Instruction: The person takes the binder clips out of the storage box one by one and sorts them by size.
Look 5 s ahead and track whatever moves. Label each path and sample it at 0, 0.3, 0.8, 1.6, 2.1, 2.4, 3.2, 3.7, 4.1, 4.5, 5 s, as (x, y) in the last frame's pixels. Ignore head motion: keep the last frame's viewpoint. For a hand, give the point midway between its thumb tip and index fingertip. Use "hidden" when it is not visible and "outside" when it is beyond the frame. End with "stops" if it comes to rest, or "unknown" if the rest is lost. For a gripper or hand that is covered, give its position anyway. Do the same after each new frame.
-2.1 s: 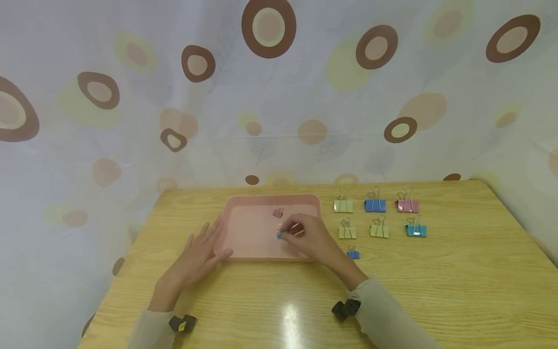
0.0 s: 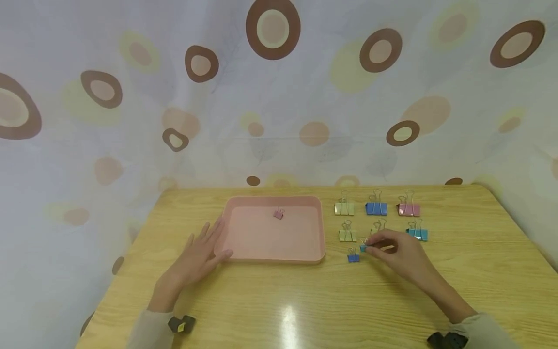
small teal binder clip: (364, 248) (372, 255) (383, 258) stops
right hand: (368, 245) (377, 250) (386, 253) (379, 235) (353, 227) (337, 221) (294, 211) (284, 211) (283, 209) (281, 215) (283, 215)

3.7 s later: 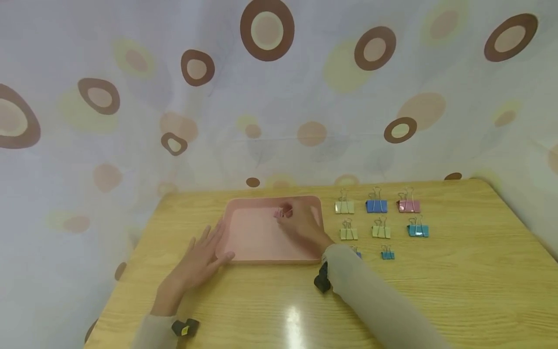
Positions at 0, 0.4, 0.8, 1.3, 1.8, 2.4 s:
small pink binder clip: (278, 214) (278, 215) (277, 216) (279, 218) (282, 219) (299, 226)
right hand: (284, 211) (284, 209) (282, 215) (283, 216) (288, 216) (305, 224)

